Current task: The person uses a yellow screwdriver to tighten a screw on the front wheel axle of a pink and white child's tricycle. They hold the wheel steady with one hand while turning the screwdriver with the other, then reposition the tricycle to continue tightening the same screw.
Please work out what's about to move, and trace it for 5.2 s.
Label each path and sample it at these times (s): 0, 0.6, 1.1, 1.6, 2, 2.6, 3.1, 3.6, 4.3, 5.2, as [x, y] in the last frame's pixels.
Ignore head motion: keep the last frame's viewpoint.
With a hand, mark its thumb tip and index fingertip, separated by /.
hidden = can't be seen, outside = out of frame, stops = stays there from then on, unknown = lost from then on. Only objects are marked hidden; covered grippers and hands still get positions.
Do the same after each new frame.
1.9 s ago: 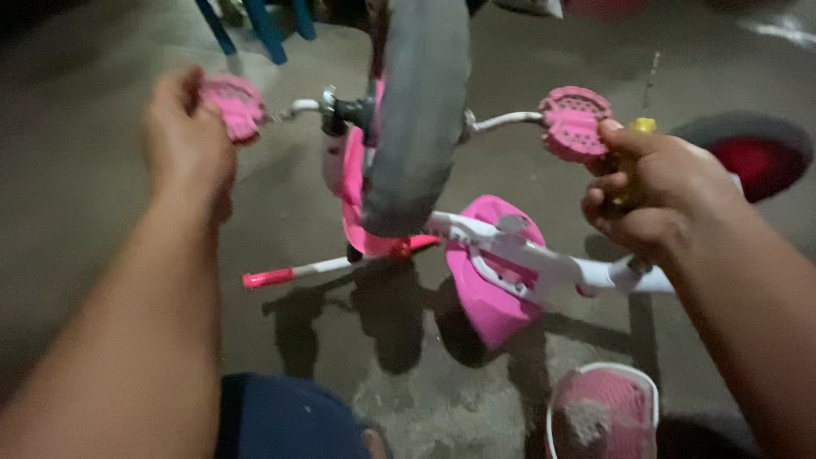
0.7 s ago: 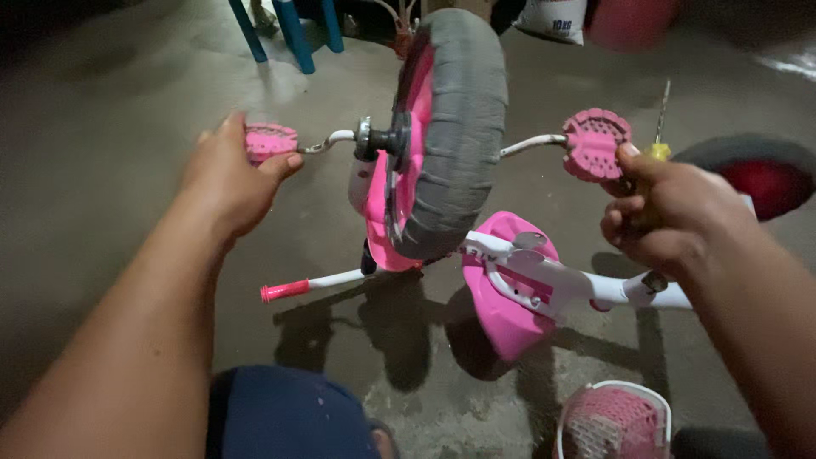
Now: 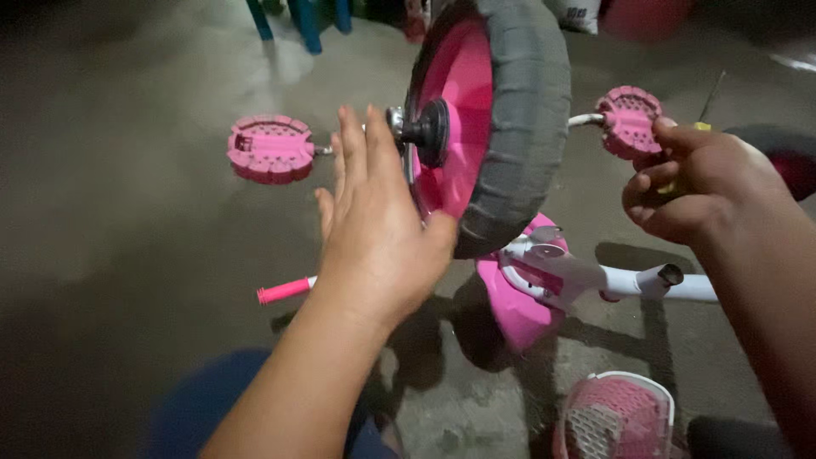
pink and white tricycle: [485, 217] [477, 207] [495, 194] [489, 202] [489, 204] [486, 204] [494, 201] [505, 199] [504, 190] [506, 189]
yellow screwdriver: [697, 133] [672, 157] [548, 238] [538, 216] [567, 197] [522, 244] [547, 220] [558, 200] [536, 208] [533, 228]
left hand: [430, 225]/[359, 121] [537, 205]/[431, 96] [511, 194]/[429, 121] [505, 184]/[420, 136] [504, 187]/[413, 131] [505, 187]/[414, 127] [510, 182]/[429, 118] [524, 186]/[452, 137] [526, 182]/[450, 142] [531, 187]/[457, 145]
right hand: [664, 124]/[652, 129] [648, 140]/[638, 152] [540, 223]/[535, 248] [525, 227]/[533, 255] [555, 206]/[552, 235] [508, 249]/[519, 257] [558, 224]/[544, 190] [568, 214]/[557, 169] [547, 228]/[534, 181] [528, 219]/[514, 184]

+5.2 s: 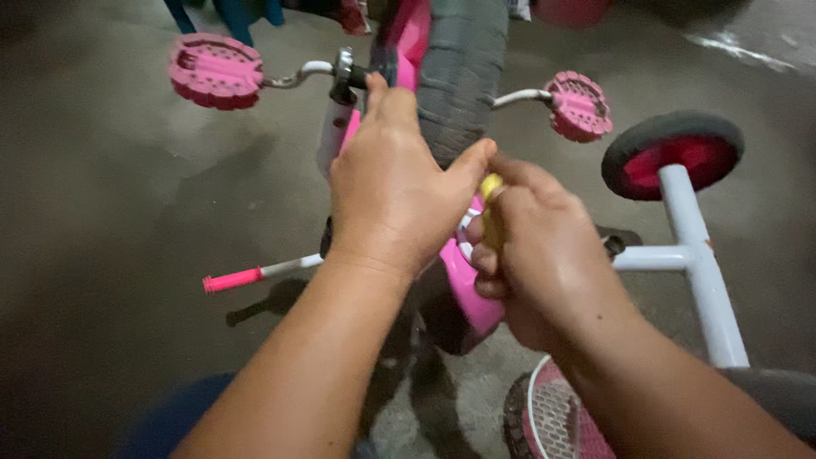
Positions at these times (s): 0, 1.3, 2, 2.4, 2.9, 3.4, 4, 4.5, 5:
pink and white tricycle: [462, 153] [461, 152] [454, 164] [451, 158] [440, 148] [437, 148] [439, 149] [433, 148] [431, 148]
yellow screwdriver: [491, 191] [495, 187] [487, 172] [489, 166] [509, 152] [513, 165] [521, 106] [528, 54] [537, 56]
left hand: [486, 148]/[408, 109] [480, 147]/[399, 102] [471, 151]/[383, 100] [465, 149]/[361, 81] [455, 148]/[399, 111] [455, 157]/[394, 84] [457, 162]/[395, 95] [448, 167]/[401, 129] [446, 165]/[402, 131]
right hand: [486, 181]/[469, 148] [498, 186]/[480, 154] [496, 184]/[475, 152] [498, 176]/[480, 139] [521, 145]/[482, 132] [525, 163]/[510, 159] [575, 73]/[547, 65] [591, 44]/[548, 76] [588, 30]/[544, 72]

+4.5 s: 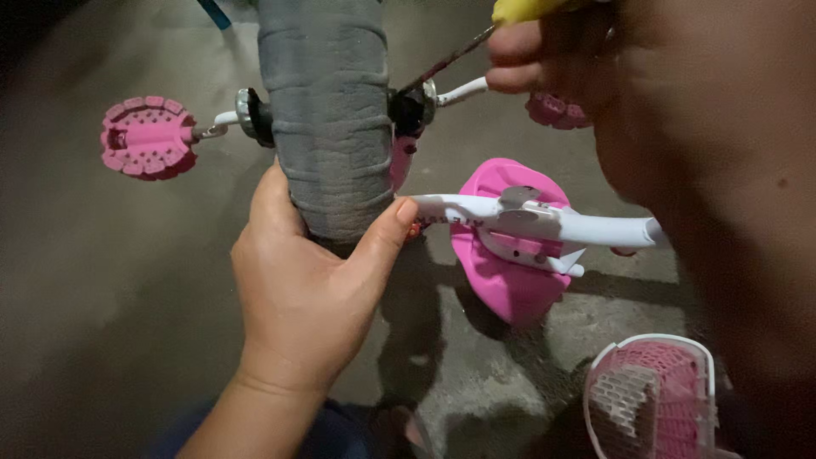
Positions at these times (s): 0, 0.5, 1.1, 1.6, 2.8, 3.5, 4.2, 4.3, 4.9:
yellow screwdriver: [513, 13] [517, 20] [528, 20] [528, 21] [531, 56] [530, 79] [521, 44] [516, 43] [523, 45]
left hand: [404, 202]/[340, 159] [400, 201]/[341, 160] [404, 200]/[344, 158] [406, 197]/[337, 147] [406, 200]/[342, 156] [405, 196]/[281, 91] [411, 209]/[273, 113] [403, 217]/[272, 114] [426, 227]/[320, 184]
right hand: outside/[550, 39] outside/[533, 41] outside/[546, 48] outside/[551, 46] outside/[552, 15] [578, 33]/[538, 50] outside/[542, 4] outside/[536, 13] [565, 9]/[544, 10]

